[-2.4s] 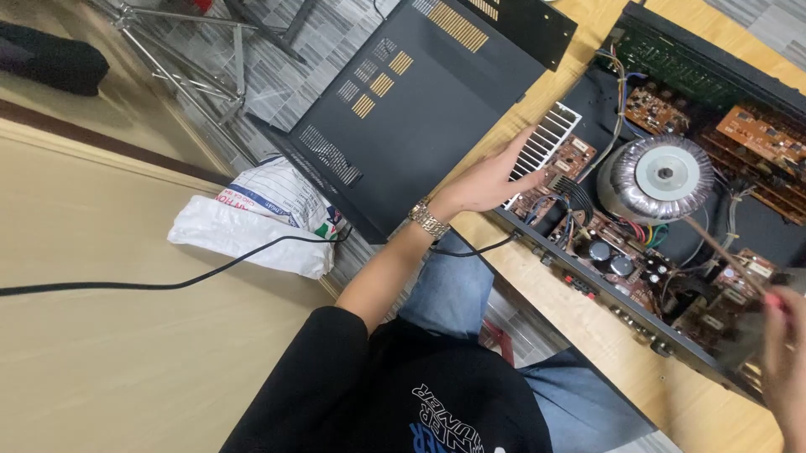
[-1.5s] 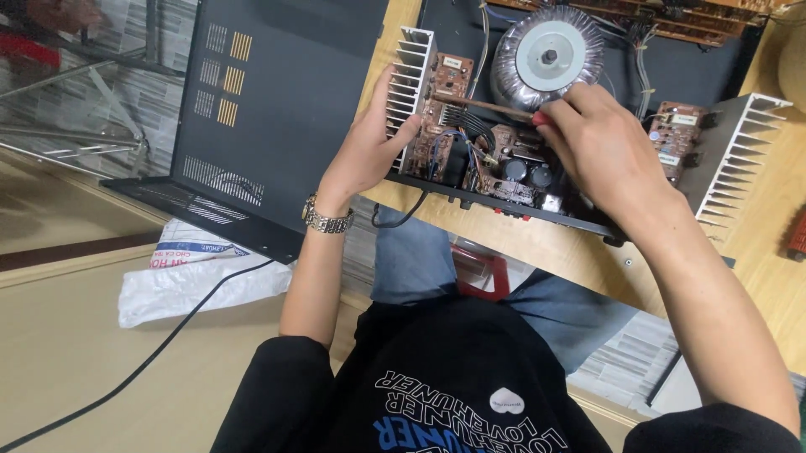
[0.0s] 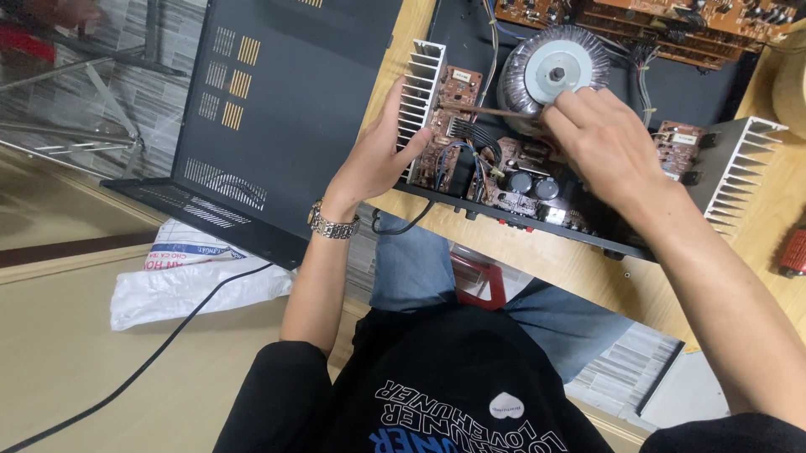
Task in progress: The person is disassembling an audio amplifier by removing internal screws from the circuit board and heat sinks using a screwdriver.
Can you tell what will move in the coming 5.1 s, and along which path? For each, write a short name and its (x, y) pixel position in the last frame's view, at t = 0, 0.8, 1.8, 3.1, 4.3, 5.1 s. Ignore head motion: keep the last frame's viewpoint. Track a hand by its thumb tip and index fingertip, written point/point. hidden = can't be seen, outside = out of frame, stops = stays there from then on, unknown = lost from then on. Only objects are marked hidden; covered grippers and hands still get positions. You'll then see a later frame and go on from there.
right hand: (566, 125)/(561, 124) (541, 128)/(562, 134) (549, 119)/(555, 124) (542, 126)/(555, 123) (539, 128)/(555, 121) (536, 130)/(550, 118)

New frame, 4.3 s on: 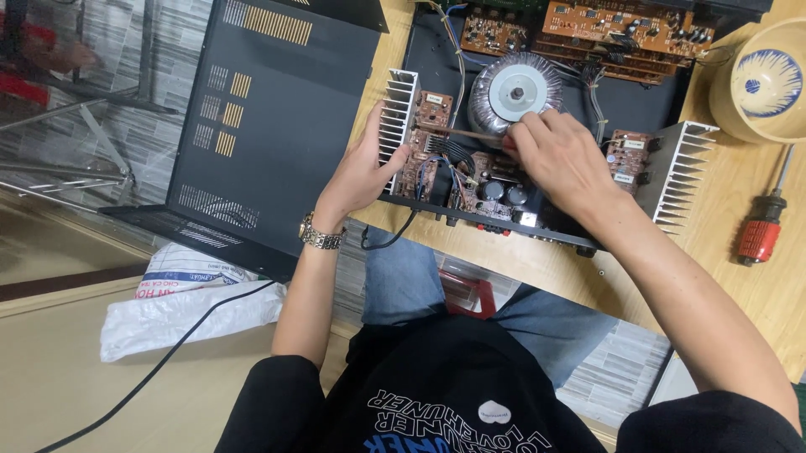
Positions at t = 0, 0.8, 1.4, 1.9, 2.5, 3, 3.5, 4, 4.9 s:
left hand: (409, 146)/(385, 98) (412, 146)/(387, 99) (412, 147)/(386, 98) (412, 146)/(385, 99) (411, 146)/(385, 99) (411, 146)/(385, 99) (411, 146)/(385, 100) (418, 122)/(429, 119) (431, 114)/(429, 118)
right hand: (507, 141)/(521, 134) (504, 142)/(516, 131) (498, 147)/(520, 139) (508, 142)/(518, 141) (502, 151)/(511, 136) (509, 146)/(510, 137) (512, 139)/(513, 140) (521, 135)/(516, 133) (523, 168)/(536, 145)

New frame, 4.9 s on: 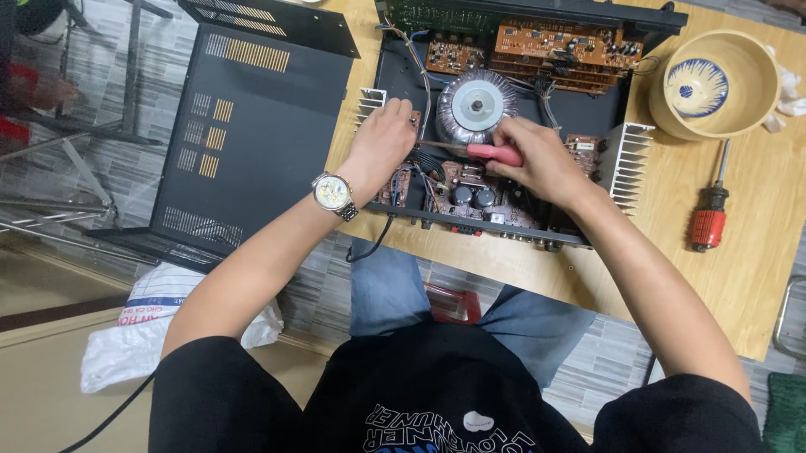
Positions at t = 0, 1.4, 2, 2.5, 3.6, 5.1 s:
left hand: (402, 126)/(400, 130) (396, 129)/(396, 132) (376, 114)/(375, 115) (375, 115)/(378, 117) (389, 146)/(399, 138) (397, 136)/(403, 137)
right hand: (488, 170)/(496, 148) (490, 142)/(490, 154) (496, 140)/(489, 146) (494, 142)/(488, 149) (487, 158)/(492, 138) (505, 165)/(510, 141)

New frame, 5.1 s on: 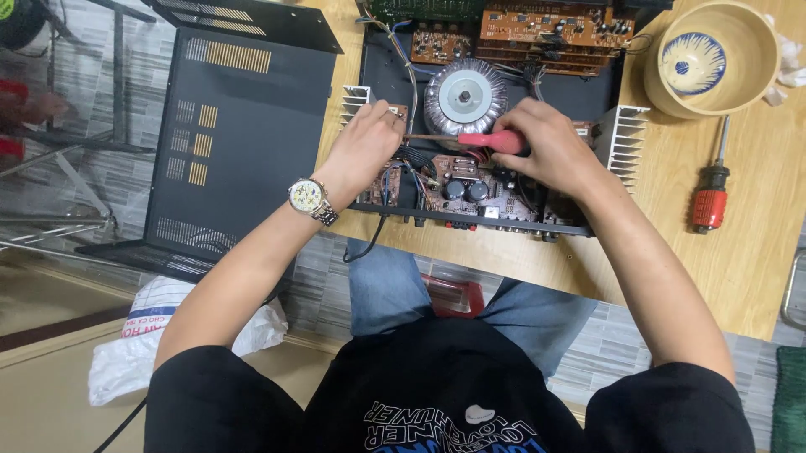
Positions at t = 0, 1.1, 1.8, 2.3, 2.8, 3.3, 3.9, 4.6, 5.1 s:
left hand: (386, 133)/(391, 134) (385, 130)/(389, 130) (383, 121)/(383, 121) (355, 119)/(362, 122) (381, 136)/(379, 134) stops
right hand: (498, 157)/(501, 132) (490, 166)/(499, 138) (482, 163)/(489, 140) (479, 145)/(491, 142) (484, 139)/(484, 134) (476, 157)/(472, 136) (487, 150)/(490, 140) (490, 147)/(489, 142) (482, 163)/(491, 144)

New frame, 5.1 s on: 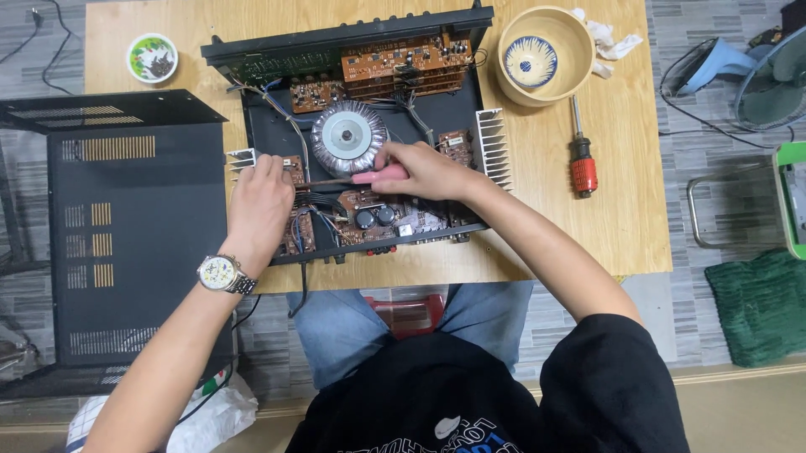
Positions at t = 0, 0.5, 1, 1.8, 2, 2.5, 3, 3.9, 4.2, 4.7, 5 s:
left hand: (279, 184)/(278, 186) (278, 183)/(278, 183) (276, 188)/(278, 188) (278, 187)/(280, 185) (277, 187)/(279, 186) (280, 182)/(281, 182) (289, 188)/(293, 188) (247, 194)/(257, 180) (250, 190)/(257, 182) (272, 202)/(280, 182) (280, 182)/(278, 178)
right hand: (375, 190)/(380, 171) (377, 190)/(375, 168) (372, 173)/(379, 178) (377, 183)/(370, 167) (377, 186)/(367, 164) (373, 172)/(383, 185) (372, 182)/(369, 160) (373, 179)/(379, 169) (361, 180)/(385, 180) (373, 181)/(379, 167) (368, 181)/(374, 165)

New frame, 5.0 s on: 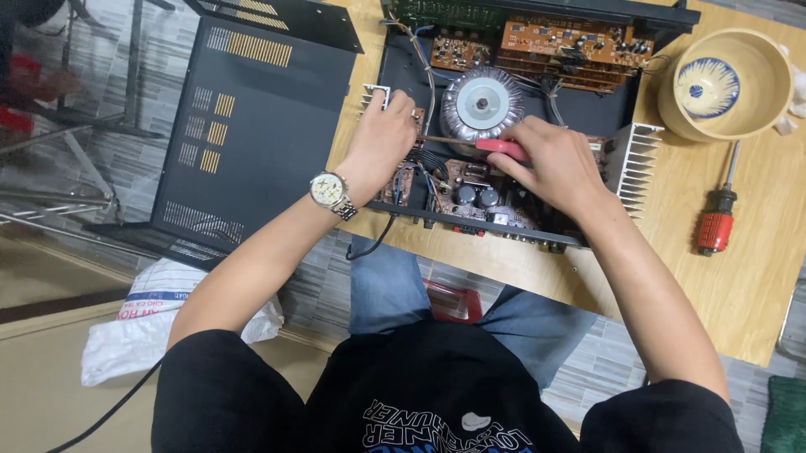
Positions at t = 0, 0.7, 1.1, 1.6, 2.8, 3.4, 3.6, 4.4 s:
pink-handled long screwdriver: (474, 143) (492, 132) (491, 133) (489, 135) (488, 137) (488, 138) (488, 139) (481, 140)
left hand: (401, 129)/(400, 124) (404, 132)/(401, 128) (398, 128)/(399, 130) (403, 124)/(404, 123) (401, 122)/(403, 125) (404, 128)/(402, 133) (411, 117)/(411, 124) (303, 76)/(302, 77)
right hand: (493, 157)/(506, 143) (514, 136)/(529, 135) (512, 138)/(527, 137) (510, 141)/(523, 140) (506, 141)/(521, 140) (506, 141)/(521, 140) (506, 144)/(520, 141) (503, 143)/(519, 146)

